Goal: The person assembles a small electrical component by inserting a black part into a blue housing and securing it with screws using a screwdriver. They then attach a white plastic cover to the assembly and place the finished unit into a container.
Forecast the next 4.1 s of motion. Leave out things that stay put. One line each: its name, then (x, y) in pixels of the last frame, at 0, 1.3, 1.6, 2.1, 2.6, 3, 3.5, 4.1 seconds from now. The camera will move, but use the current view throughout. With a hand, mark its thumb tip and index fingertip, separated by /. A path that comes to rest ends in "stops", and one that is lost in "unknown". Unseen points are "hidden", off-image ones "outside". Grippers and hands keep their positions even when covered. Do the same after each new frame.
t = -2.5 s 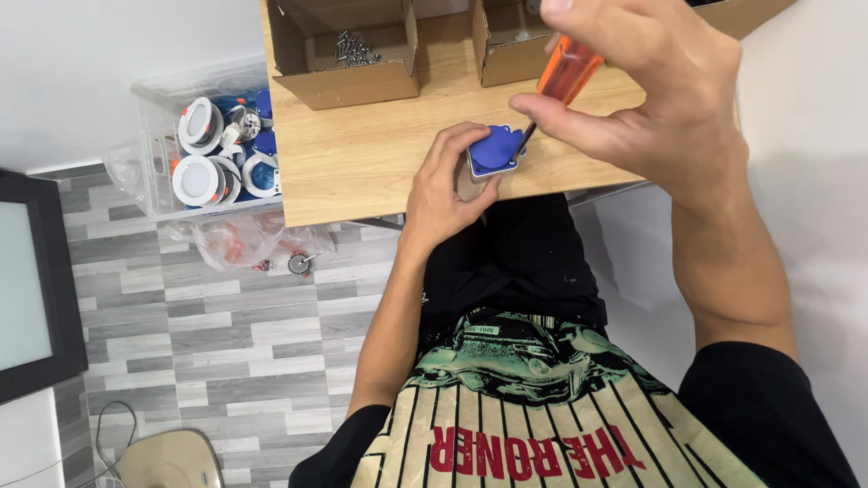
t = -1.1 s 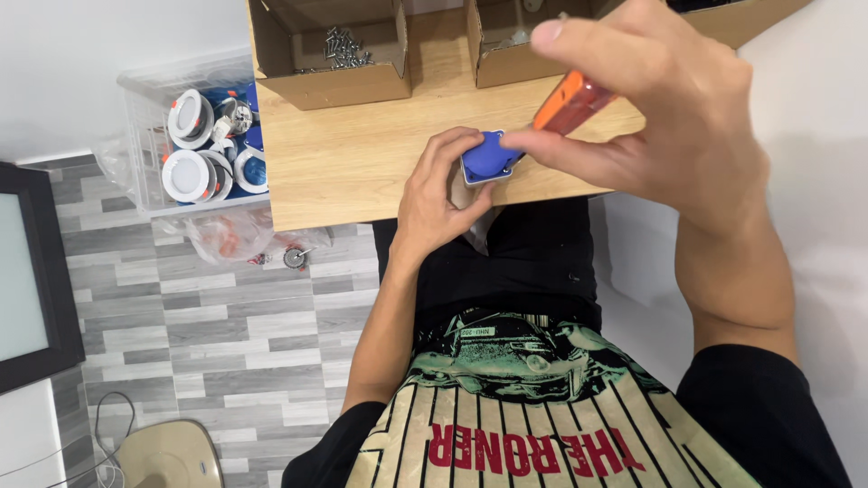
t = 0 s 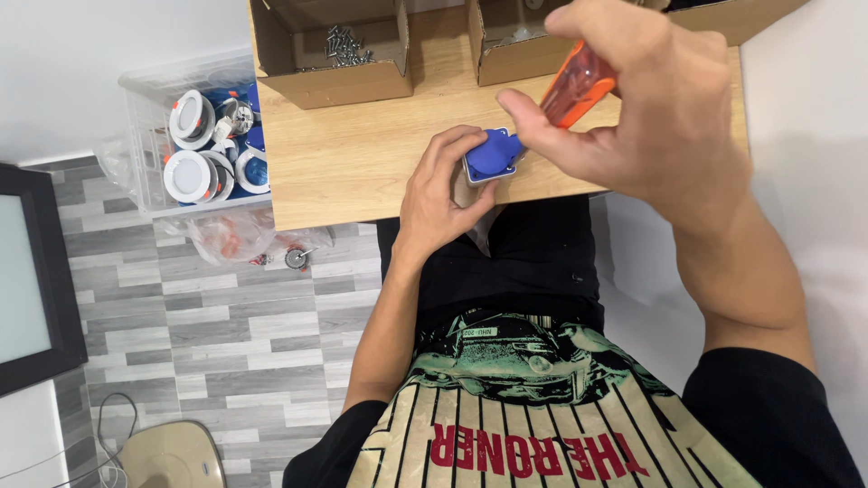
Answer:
orange-handled screwdriver: (571, 92) (557, 78) (559, 68) (561, 53) outside outside outside outside
blue and white socket assembly: (491, 156) (488, 154) (485, 152) (487, 149) (491, 124) stops
left hand: (495, 189)/(485, 143) (509, 179)/(471, 155) (508, 179)/(471, 152) (505, 177)/(473, 152) (517, 174)/(487, 127) (583, 216)/(574, 210) (570, 288)/(581, 283) (560, 256)/(557, 268)
right hand: (499, 98)/(563, 35) (522, 86)/(566, 24) (519, 83)/(572, 9) (518, 57)/outside outside outside (458, 3)/(506, 13) (408, 7)/outside

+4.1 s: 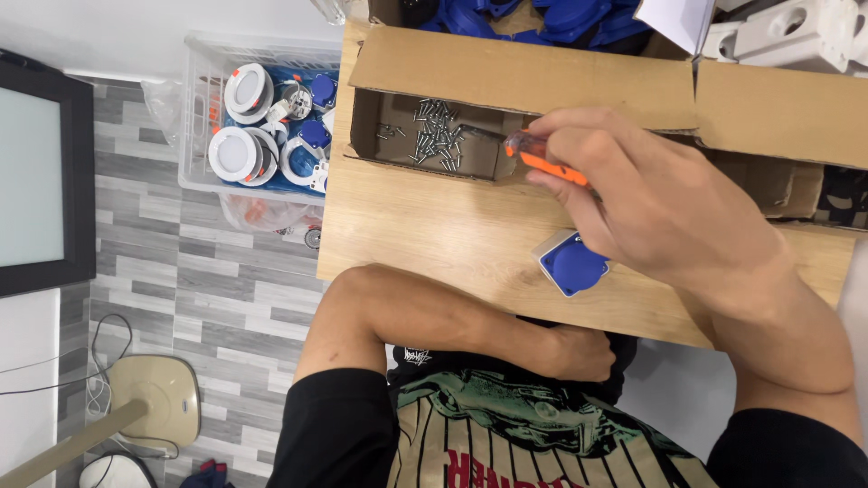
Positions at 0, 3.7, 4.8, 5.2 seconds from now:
orange-handled screwdriver: (534, 152) (803, 339) (796, 307) (775, 281)
blue and white socket assembly: (572, 263) (609, 256) (583, 273) (574, 271)
small silver screw: hidden (606, 284) (683, 282) (693, 283)
left hand: (593, 365)/(584, 372) (551, 270)/(612, 272) (546, 287)/(570, 249) (548, 300)/(575, 248)
right hand: (544, 179)/(566, 153) outside/(797, 333) (735, 355)/(774, 275) (684, 348)/(760, 243)

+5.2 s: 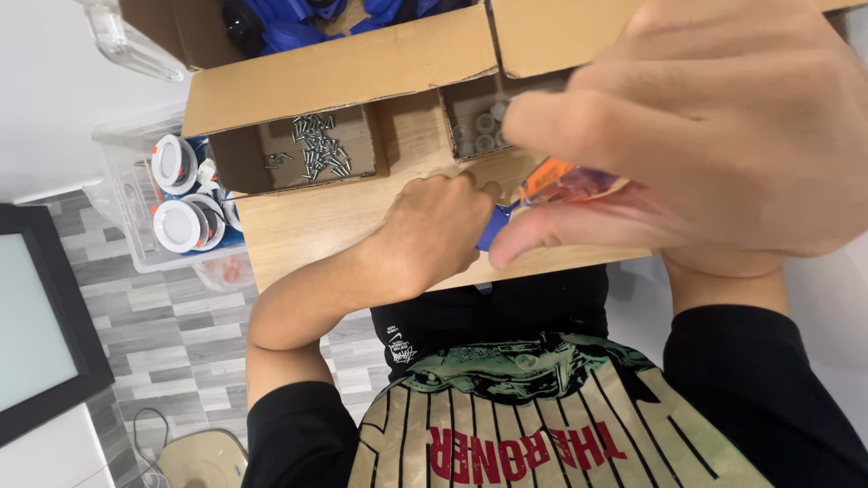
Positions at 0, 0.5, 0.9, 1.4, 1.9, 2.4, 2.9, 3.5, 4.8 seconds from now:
orange-handled screwdriver: (560, 184) (571, 200) (565, 200) (603, 244) (566, 197) (550, 212) (588, 243) (619, 234) (586, 257)
small silver screw: (494, 213) (501, 211) (507, 209) (507, 209) (506, 210) (507, 211) (505, 211) (502, 211) (519, 208)
left hand: (477, 263)/(483, 206) (472, 260)/(473, 217) (470, 245)/(477, 219) (462, 236)/(474, 223) (466, 237)/(475, 223) (463, 233)/(476, 223) (462, 234)/(469, 229) (458, 224)/(475, 224) (465, 240)/(475, 220)
right hand: (502, 276)/(545, 153) (530, 231)/(525, 155) (501, 269)/(539, 170) (631, 248)/(536, 216) (502, 259)/(536, 169) (523, 277)/(525, 188) (502, 269)/(523, 202) (535, 288)/(516, 220) (541, 302)/(532, 219)

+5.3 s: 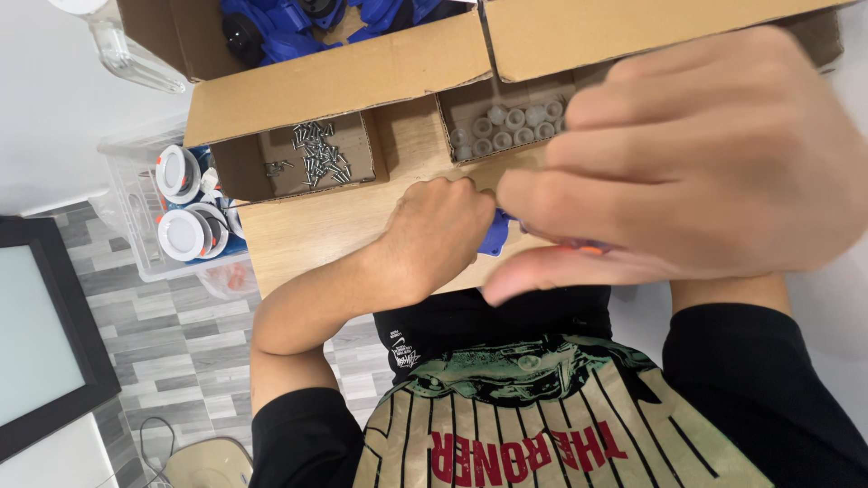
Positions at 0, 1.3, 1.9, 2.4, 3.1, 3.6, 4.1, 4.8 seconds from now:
orange-handled screwdriver: (576, 244) (588, 218) (584, 191) (581, 170) (560, 214) (604, 137) (629, 93) (334, 134)
blue and white socket assembly: (492, 232) (493, 234) (495, 232) (493, 237) (496, 232) (496, 232) (480, 225) (457, 214)
left hand: (461, 238)/(466, 232) (471, 259)/(472, 225) (469, 253)/(473, 222) (475, 259)/(464, 237) (464, 242)/(471, 232) (466, 219)/(482, 224) (487, 231)/(513, 230) (487, 239)/(503, 220)
right hand: (481, 293)/(539, 204) (533, 334)/(506, 217) (520, 274)/(539, 220) (511, 318)/(509, 191) (489, 288)/(524, 180) unknown

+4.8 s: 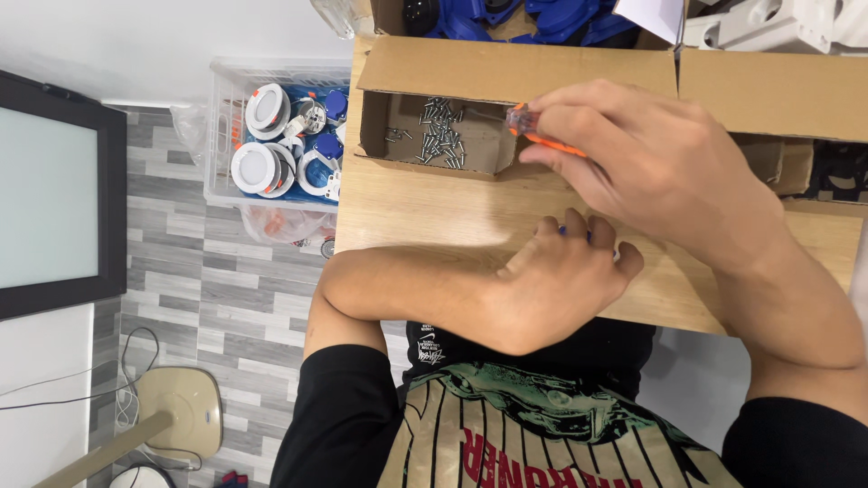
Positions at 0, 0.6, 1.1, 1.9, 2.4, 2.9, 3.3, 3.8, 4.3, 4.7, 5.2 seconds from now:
orange-handled screwdriver: (529, 126) (513, 131) (768, 107) (867, 65) (864, 83) (853, 195) (835, 291) (804, 258) (797, 238) (783, 221) (781, 261)
blue and white socket assembly: (575, 236) (595, 260) (595, 260) (595, 260) (595, 260) (595, 260) (606, 255) (594, 254) (591, 255) (592, 255) (601, 252)
small silver screw: hidden hidden hidden (557, 79) (558, 77) (595, 214) (610, 272) (615, 251) (657, 243) (671, 238) (688, 235)
left hand: (584, 269)/(607, 257) (620, 342)/(625, 359) (516, 166)/(525, 142) (617, 87)/(625, 56) (598, 74)/(621, 48) (702, 223)/(675, 197) (563, 275)/(605, 265) (589, 303)/(568, 241) (553, 271)/(572, 241) (553, 259)/(580, 240) (560, 245)/(587, 228)
right hand: (529, 156)/(542, 133) (518, 166)/(529, 145) outside outside/(835, 81) (816, 186)/(761, 161) (859, 230)/(781, 204) outside/(788, 275) outside/(825, 237) (795, 276)/(803, 223) (708, 258)/(761, 194) (693, 262)/(753, 197)

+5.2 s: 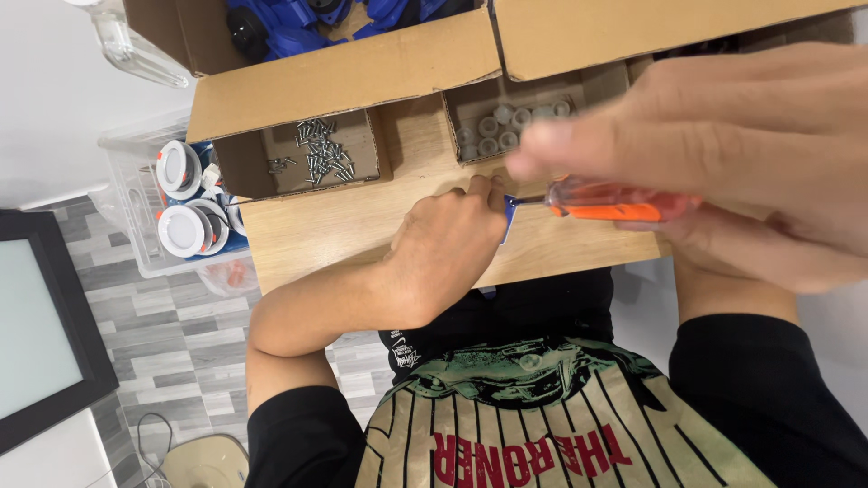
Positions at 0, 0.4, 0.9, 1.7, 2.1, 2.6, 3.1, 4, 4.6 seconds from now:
orange-handled screwdriver: (599, 202) (592, 170) (607, 168) (600, 198) (580, 205) (596, 214) (652, 226) (583, 209) (577, 209)
left hand: (465, 223)/(486, 198) (469, 216)/(484, 205) (465, 216)/(486, 196) (465, 221)/(482, 206) (464, 222)/(483, 210) (465, 227)/(485, 215) (468, 234)/(482, 210) (469, 227)/(484, 213) (460, 222)/(475, 229)
right hand: (527, 226)/(556, 146) (500, 228)/(547, 147) (529, 245)/(546, 160) (538, 289)/(555, 167) (530, 279)/(538, 174) (505, 291)/(534, 174) (539, 301)/(514, 204) (522, 312)/(525, 178) (591, 220)/(530, 203)

